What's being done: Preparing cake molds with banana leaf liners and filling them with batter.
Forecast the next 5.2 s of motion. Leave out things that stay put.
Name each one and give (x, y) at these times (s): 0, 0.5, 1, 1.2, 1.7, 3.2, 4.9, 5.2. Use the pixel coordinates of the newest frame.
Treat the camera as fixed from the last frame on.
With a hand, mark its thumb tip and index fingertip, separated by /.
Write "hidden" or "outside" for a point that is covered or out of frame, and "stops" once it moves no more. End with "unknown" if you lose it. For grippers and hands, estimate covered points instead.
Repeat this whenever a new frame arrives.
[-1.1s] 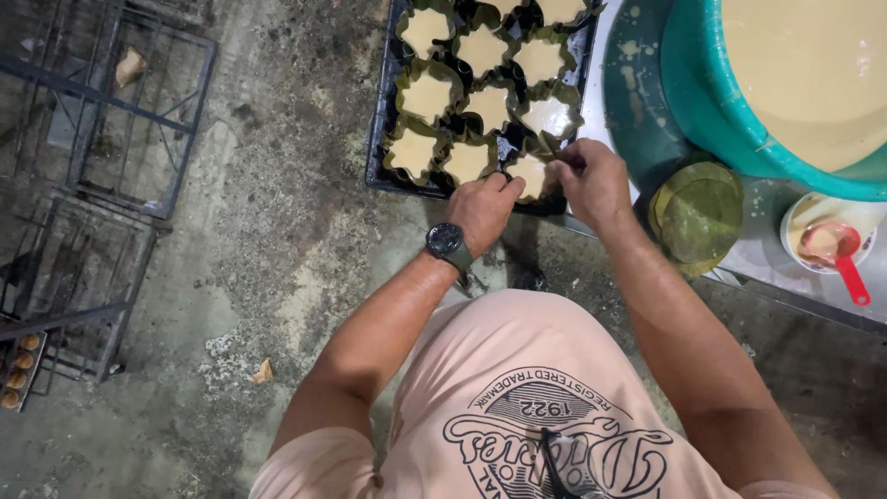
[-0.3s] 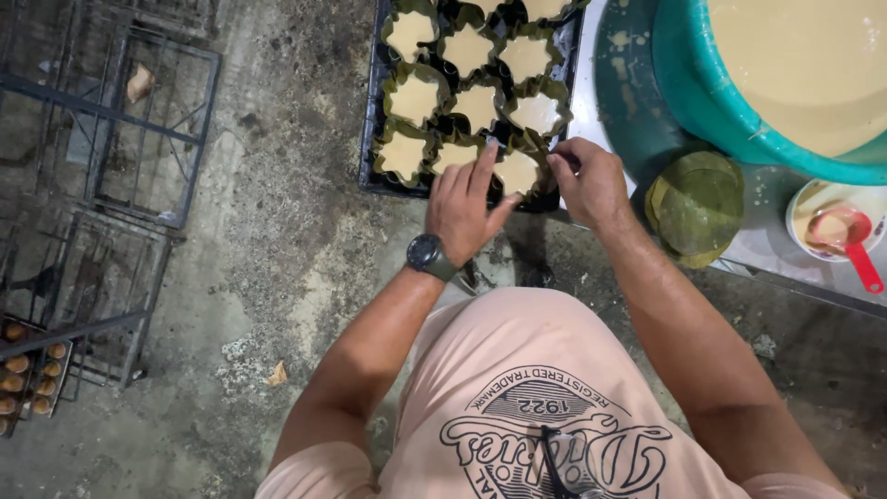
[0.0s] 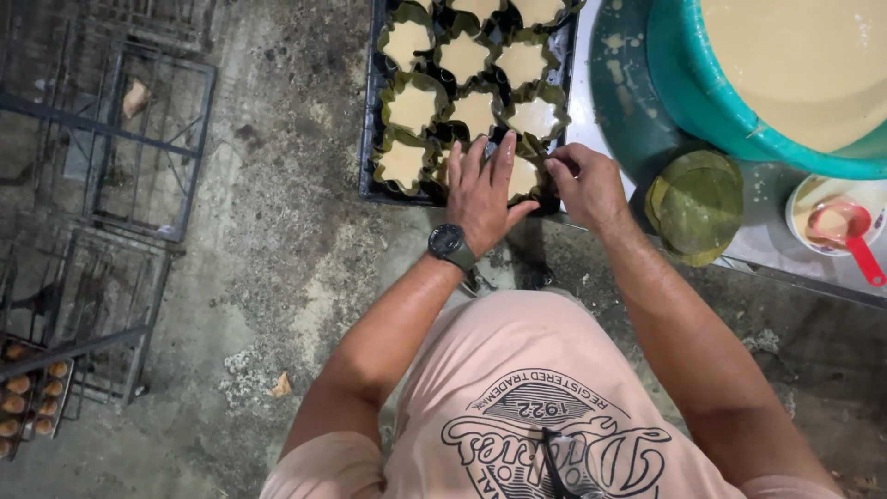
small metal scraper: hidden hidden outside outside outside (428, 17) hidden outside
left hand: (537, 206)/(509, 131) (505, 161)/(458, 99) (328, 279)/(310, 280) (369, 331)/(355, 336) (373, 325)/(364, 328) (361, 298)/(354, 306) (376, 314)/(369, 319) (385, 337)/(381, 345)
right hand: (551, 164)/(556, 158) outside outside outside outside (436, 11)/(444, 12) unknown

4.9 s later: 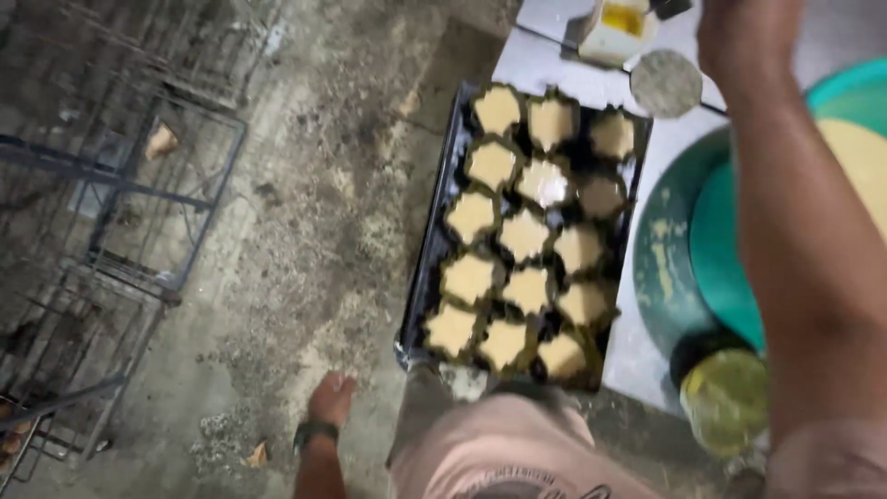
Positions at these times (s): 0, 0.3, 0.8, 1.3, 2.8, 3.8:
small metal scraper: hidden (641, 0) outside (581, 104) (584, 291) (685, 40)
left hand: (354, 375)/(343, 376) (356, 398)/(347, 402) (358, 370)/(350, 377) (362, 362)/(351, 368) (347, 380)/(332, 378) (365, 418)/(357, 421)

